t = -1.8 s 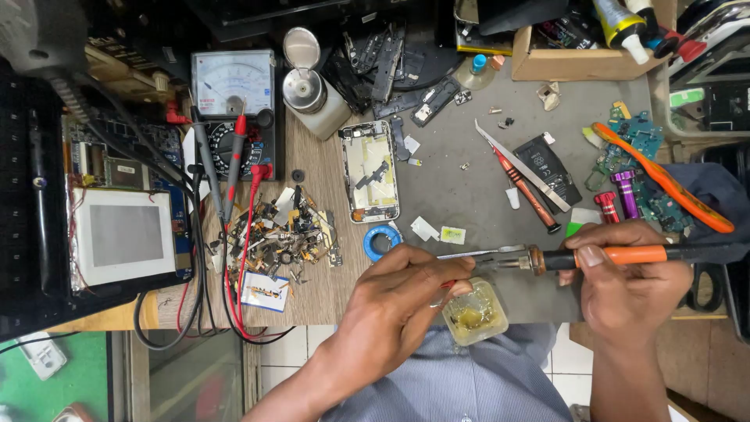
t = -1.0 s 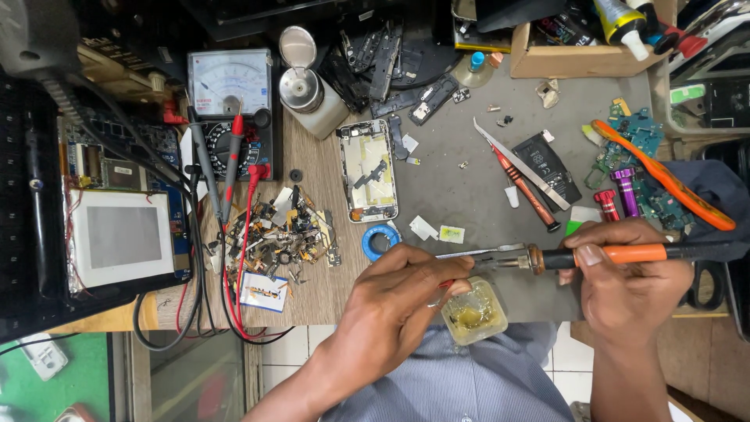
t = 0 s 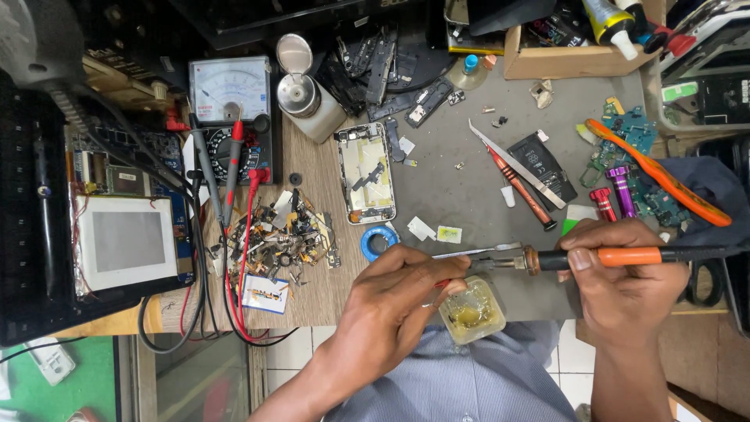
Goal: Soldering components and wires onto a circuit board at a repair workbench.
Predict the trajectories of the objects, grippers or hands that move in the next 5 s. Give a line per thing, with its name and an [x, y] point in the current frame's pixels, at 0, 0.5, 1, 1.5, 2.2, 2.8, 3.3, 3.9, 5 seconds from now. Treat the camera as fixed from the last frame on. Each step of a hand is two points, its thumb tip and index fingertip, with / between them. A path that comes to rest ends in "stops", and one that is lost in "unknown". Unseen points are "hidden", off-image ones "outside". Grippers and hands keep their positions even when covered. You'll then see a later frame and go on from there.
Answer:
orange and black soldering iron: [582, 258] [583, 259] [581, 257] [583, 257] [587, 257] [585, 257] [583, 250] [583, 250] [616, 254]
thin silver solder wire: [428, 304] [428, 303] [427, 303] [426, 304] [428, 305] [428, 306] [429, 306] [429, 306] [412, 294]
right hand: [573, 250]/[576, 244] [575, 250]/[577, 247] [574, 245]/[575, 242] [577, 246]/[577, 243] [582, 245]/[580, 244] [581, 243]/[578, 240] [576, 237]/[575, 235] [579, 237]/[577, 235] [621, 246]/[613, 242]

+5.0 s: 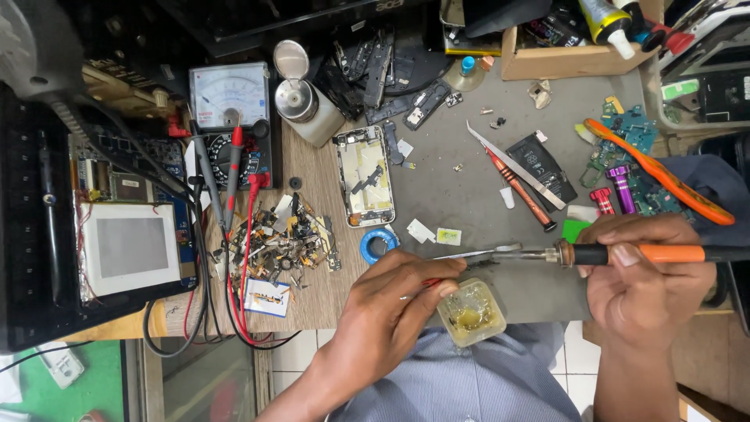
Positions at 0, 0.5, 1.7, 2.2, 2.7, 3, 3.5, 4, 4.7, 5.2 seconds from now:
orange and black soldering iron: [616, 254] [619, 253] [612, 251] [612, 251] [616, 251] [615, 251] [615, 252] [611, 250] [583, 262] [567, 278]
red-grip metal tweezers: [431, 282] [345, 277] [407, 289] [409, 296] [393, 293] [325, 281] [343, 306] [386, 307] [369, 316] [379, 317]
narrow black phone circuit board: [475, 265] [454, 277] stops
left hand: [447, 288]/[455, 274] [355, 277]/[358, 290] [421, 291]/[422, 274] [416, 293]/[421, 283] [418, 299]/[412, 283] [353, 285]/[350, 277] [358, 305]/[363, 287] [383, 296]/[392, 281] [389, 316]/[378, 316] [397, 319]/[387, 322]
right hand: [621, 247]/[614, 242] [625, 244]/[615, 242] [629, 247]/[617, 238] [632, 249]/[617, 239] [630, 254]/[618, 246] [632, 254]/[616, 243] [634, 247]/[617, 242] [625, 250]/[613, 241] [594, 260]/[588, 248] [572, 276]/[567, 260]

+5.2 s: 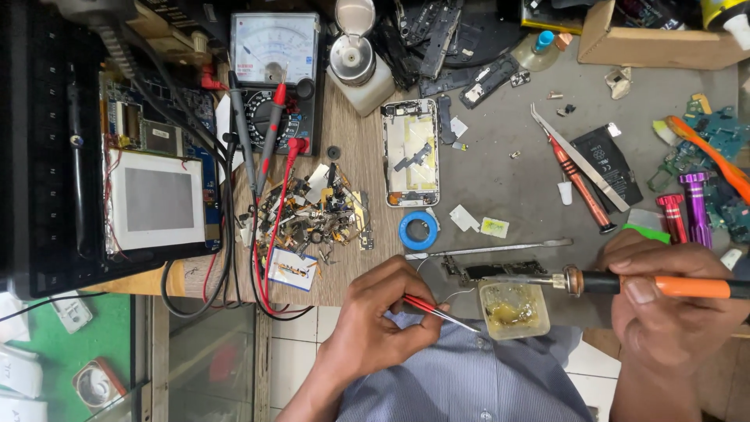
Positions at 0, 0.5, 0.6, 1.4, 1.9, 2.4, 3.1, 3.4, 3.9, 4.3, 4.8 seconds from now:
orange and black soldering iron: [623, 285] [609, 283] [611, 283] [603, 285] stops
red-grip metal tweezers: [420, 304] [420, 286] [419, 281] [424, 283] stops
thin silver solder wire: [454, 294] [450, 284] [445, 286] [447, 290] [447, 290] [447, 291] [448, 290] [448, 290] [447, 290] [431, 301] [429, 302]
right hand: [631, 283]/[625, 265] [615, 279]/[616, 264] [615, 280]/[616, 263] [608, 279]/[612, 274] [604, 276]/[606, 272] [605, 278]/[606, 272] [605, 278]/[607, 274] [604, 277]/[606, 273] stops

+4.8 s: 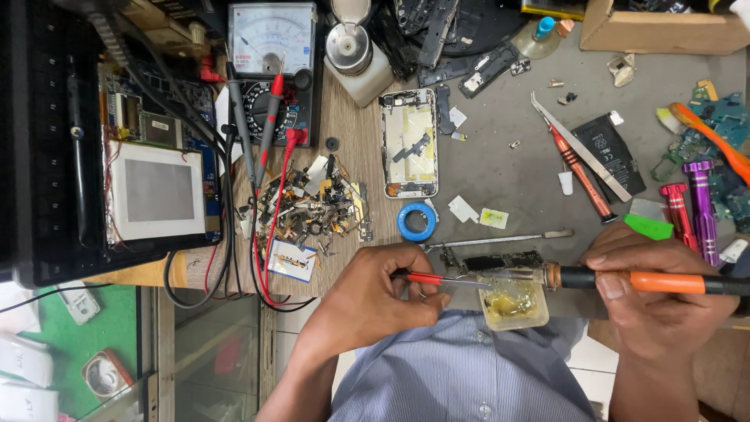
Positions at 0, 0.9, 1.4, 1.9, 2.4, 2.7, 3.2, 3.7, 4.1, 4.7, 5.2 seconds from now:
orange and black soldering iron: [601, 279] [602, 280] [602, 281] [604, 280] [644, 275] [658, 272] [665, 274] [664, 274] [652, 264] [630, 261] [635, 259]
red-grip metal tweezers: [424, 278] [424, 279] [419, 268] [334, 222] [416, 314] [463, 352] [462, 320] [469, 298] [441, 309] [337, 271] [402, 271]
narrow black phone circuit board: [492, 263] [492, 263] [492, 263] [492, 263] [492, 263] [492, 263] [504, 260] [508, 245] [502, 249] stops
small plastic tub of yellow flux: [513, 301] [513, 301] [513, 301] [513, 301] [513, 301] [513, 301] [513, 301] [524, 286] stops
thin silver solder wire: [425, 293] [425, 293] [437, 281] [431, 291] stops
left hand: [442, 302]/[429, 299] [441, 304]/[429, 300] [435, 294]/[417, 290] [344, 245]/[362, 221] [461, 313]/[421, 307] [511, 354]/[444, 332] [512, 333]/[487, 251] [507, 313]/[492, 247] [461, 308]/[462, 257] [357, 293]/[356, 270] [429, 284]/[422, 263]
right hand: [602, 269]/[602, 260] [604, 270]/[603, 262] [602, 269]/[602, 261] [605, 271]/[607, 261] [659, 271]/[650, 257] [676, 273]/[663, 261] [680, 275]/[665, 260] [681, 274]/[664, 259] [675, 264]/[652, 249] [650, 263]/[629, 248] [660, 259]/[635, 247]

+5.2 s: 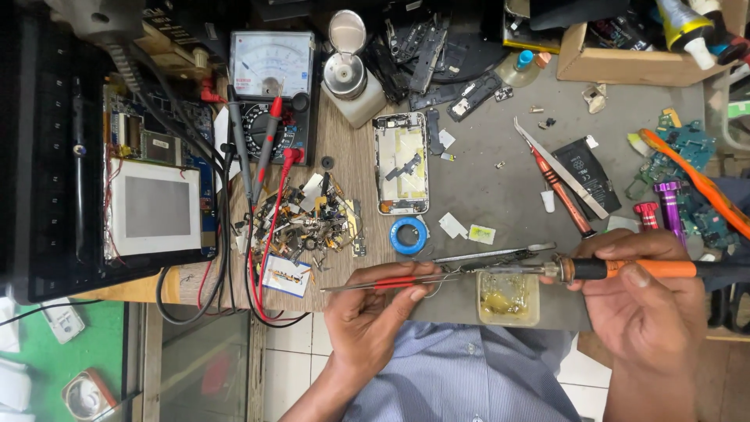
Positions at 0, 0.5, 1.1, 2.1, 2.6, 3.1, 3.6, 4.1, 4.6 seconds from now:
red-grip metal tweezers: [393, 281] [396, 281] [398, 281] [406, 289] [407, 301] stops
left hand: [419, 294]/[412, 274] [423, 293]/[410, 270] [425, 289]/[409, 267] [434, 293]/[420, 277] [435, 302]/[424, 290] stops
right hand: [632, 269]/[609, 258] [626, 269]/[609, 257] [624, 272]/[611, 262] [626, 272]/[611, 262] [614, 249]/[601, 254] [616, 265]/[607, 263] [607, 261]/[601, 261] stops

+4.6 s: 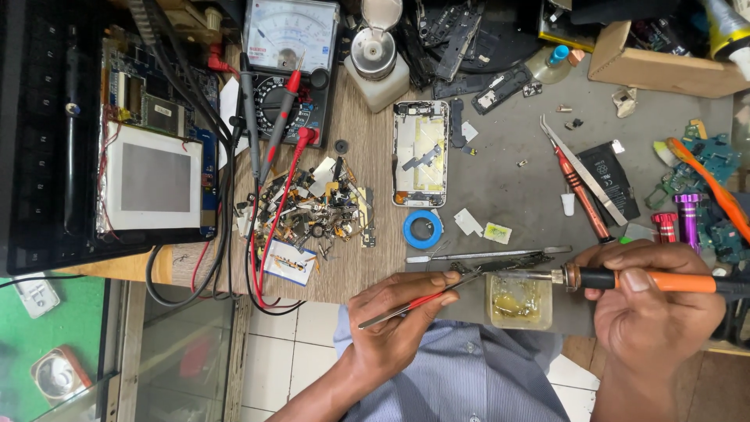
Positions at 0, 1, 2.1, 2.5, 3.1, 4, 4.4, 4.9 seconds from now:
right hand: [626, 271]/[620, 269] [628, 264]/[618, 268] [625, 258]/[617, 263] stops

